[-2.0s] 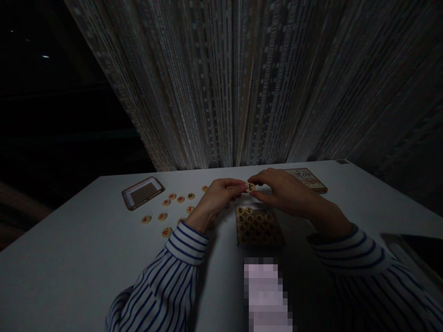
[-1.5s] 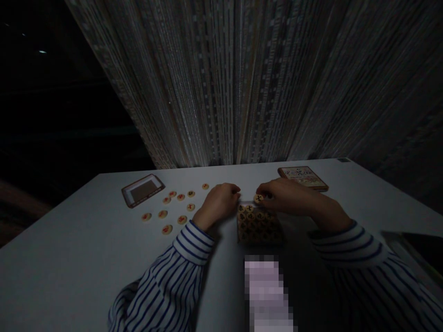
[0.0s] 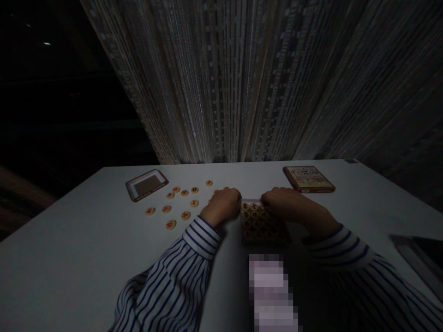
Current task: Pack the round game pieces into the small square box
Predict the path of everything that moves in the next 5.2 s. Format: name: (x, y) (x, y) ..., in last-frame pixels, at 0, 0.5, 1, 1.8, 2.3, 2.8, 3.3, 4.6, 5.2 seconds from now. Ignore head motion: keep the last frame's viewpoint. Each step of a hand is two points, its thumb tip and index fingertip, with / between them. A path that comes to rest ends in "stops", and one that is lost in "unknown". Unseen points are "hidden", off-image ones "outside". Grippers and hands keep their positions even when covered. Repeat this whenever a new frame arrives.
left hand: (239, 202)/(240, 205) (240, 202)/(240, 206) (239, 202)/(240, 206) (240, 202)/(240, 207) (238, 202)/(238, 207) (238, 202)/(238, 206) (239, 201)/(239, 202) (241, 243)/(245, 229) (240, 238)/(240, 224)
right hand: (267, 203)/(267, 205) (269, 203)/(268, 205) (268, 204)/(266, 206) (267, 204)/(266, 207) (260, 205)/(260, 207) (260, 205)/(259, 208) (262, 200)/(257, 199) (286, 224)/(276, 213) (289, 220)/(281, 213)

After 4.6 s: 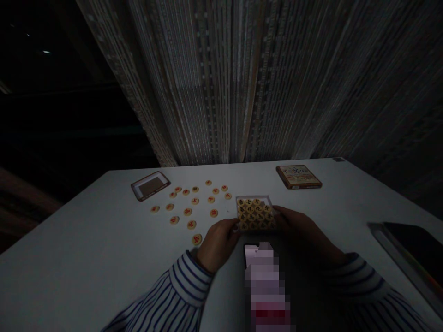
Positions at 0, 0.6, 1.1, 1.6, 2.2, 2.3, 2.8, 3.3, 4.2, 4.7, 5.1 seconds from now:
round wooden game piece with black character: (195, 189) (195, 189) (195, 189) (195, 189) (195, 189) (195, 189) (194, 187) (193, 185) (198, 179) (209, 180) (226, 188)
left hand: (238, 233)/(241, 221) (237, 228)/(237, 217) (234, 227)/(239, 222) (230, 223)/(235, 222) (194, 199)/(195, 203) (186, 196)/(188, 199) (190, 182)/(191, 175) (197, 191)/(197, 190) (198, 180)/(200, 177) (208, 183)/(210, 178) (226, 193)/(227, 187)
right hand: (277, 216)/(269, 207) (279, 212)/(273, 207) (279, 211)/(274, 214) (279, 208)/(275, 210) (252, 188)/(252, 191) (246, 185)/(245, 188) (217, 185)/(215, 187) (211, 185)/(210, 187) (217, 184)/(214, 182) (237, 186)/(231, 183) (258, 194)/(251, 191)

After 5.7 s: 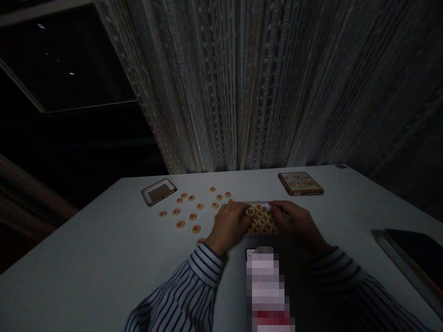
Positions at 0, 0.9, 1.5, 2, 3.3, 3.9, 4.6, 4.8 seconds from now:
round wooden game piece with black character: (250, 211) (259, 213) stops
left hand: (250, 217)/(251, 208) (254, 226)/(256, 215) (257, 227)/(257, 215) (256, 227)/(254, 211) (258, 223)/(257, 213) (261, 226)/(263, 216) (261, 226)/(260, 215) (262, 228)/(260, 214)
right hand: (274, 209)/(268, 205) (267, 215)/(262, 214) (264, 219)/(260, 217) stops

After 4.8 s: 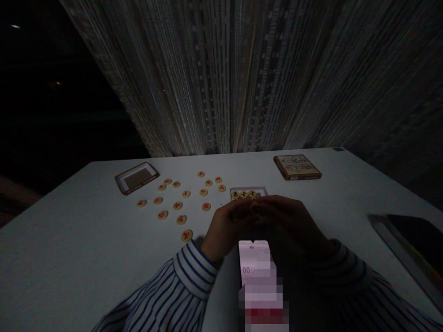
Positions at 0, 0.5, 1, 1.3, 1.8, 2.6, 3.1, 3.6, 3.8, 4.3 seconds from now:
round wooden game piece with black character: (255, 205) (253, 206) (253, 205) (253, 205) (254, 204) hidden hidden (253, 204) (254, 202) (273, 189)
left hand: (257, 220)/(255, 203) (255, 215)/(251, 203) (251, 210)/(251, 202) (252, 209)/(251, 201) (252, 210)/(252, 203) (255, 214)/(258, 207) (258, 214)/(259, 208) (251, 207)/(251, 202) (251, 208)/(250, 202) (231, 201)/(233, 198)
right hand: (260, 207)/(255, 203) (259, 208)/(255, 203) (257, 211)/(249, 201) (257, 212)/(251, 202) (254, 216)/(255, 205) (256, 212)/(256, 212) (261, 206)/(257, 214) (259, 214)/(250, 202) (258, 214)/(251, 201) (273, 195)/(271, 185)

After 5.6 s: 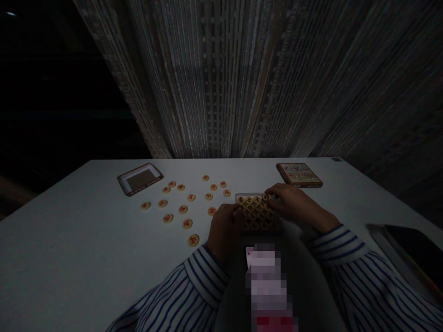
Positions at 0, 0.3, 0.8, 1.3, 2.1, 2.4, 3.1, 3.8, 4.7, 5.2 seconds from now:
right hand: (268, 200)/(264, 195) (266, 199)/(264, 197) (268, 200)/(263, 197) (269, 198)/(265, 197) (268, 199)/(263, 198) (268, 199)/(263, 198) (269, 198)/(263, 199) (275, 210)/(271, 205) (273, 218)/(271, 215) (273, 218)/(271, 215)

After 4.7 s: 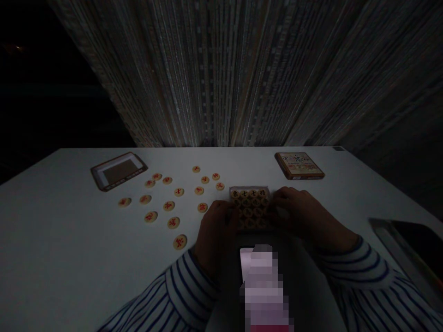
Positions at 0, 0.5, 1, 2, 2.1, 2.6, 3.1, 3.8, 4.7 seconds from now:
left hand: (235, 210)/(238, 208) (234, 211)/(237, 209) (235, 210)/(237, 207) (235, 211)/(236, 207) (234, 210)/(236, 207) (232, 210)/(235, 205) (235, 212)/(239, 207) (246, 220)/(250, 211) (245, 221)/(248, 213)
right hand: (270, 214)/(269, 210) (270, 214)/(268, 211) (279, 218)/(274, 213) (278, 220)/(273, 221) (278, 220)/(273, 220) (279, 219)/(271, 218) (265, 213)/(262, 213) (262, 217)/(255, 209) (261, 215)/(256, 208)

